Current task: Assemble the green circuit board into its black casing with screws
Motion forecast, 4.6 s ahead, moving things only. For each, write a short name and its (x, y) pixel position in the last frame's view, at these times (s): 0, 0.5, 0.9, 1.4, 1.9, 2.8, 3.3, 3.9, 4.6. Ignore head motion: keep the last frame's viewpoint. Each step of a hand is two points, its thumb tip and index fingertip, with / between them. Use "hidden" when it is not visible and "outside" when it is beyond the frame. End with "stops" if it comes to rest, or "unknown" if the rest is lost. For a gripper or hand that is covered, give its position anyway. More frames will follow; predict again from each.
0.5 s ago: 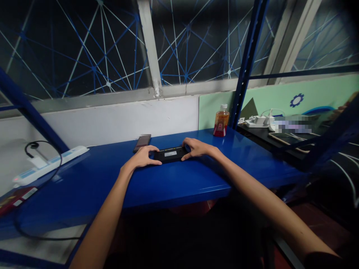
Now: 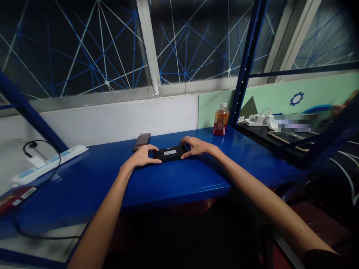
green and black screwdriver: hidden hidden hidden hidden (193, 141) (208, 143) (214, 144) stops
left hand: (160, 161)/(160, 151) (160, 161)/(161, 151) (160, 161)/(161, 151) (165, 164)/(164, 150) (166, 163)/(164, 151) (165, 164)/(164, 152) (165, 163)/(165, 152) (166, 165)/(169, 153) (163, 157)/(164, 151)
right hand: (183, 159)/(182, 148) (182, 160)/(181, 148) (181, 161)/(177, 147) (179, 161)/(176, 148) (180, 161)/(178, 149) (180, 161)/(175, 150) (182, 161)/(174, 150) (181, 163)/(176, 151) (177, 152)/(179, 149)

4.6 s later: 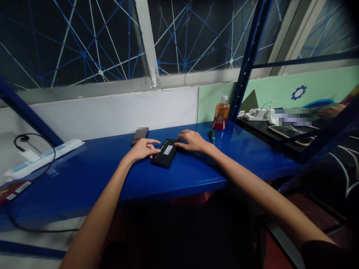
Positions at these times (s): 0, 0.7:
right hand: (176, 146)/(178, 143) (171, 172)/(165, 146)

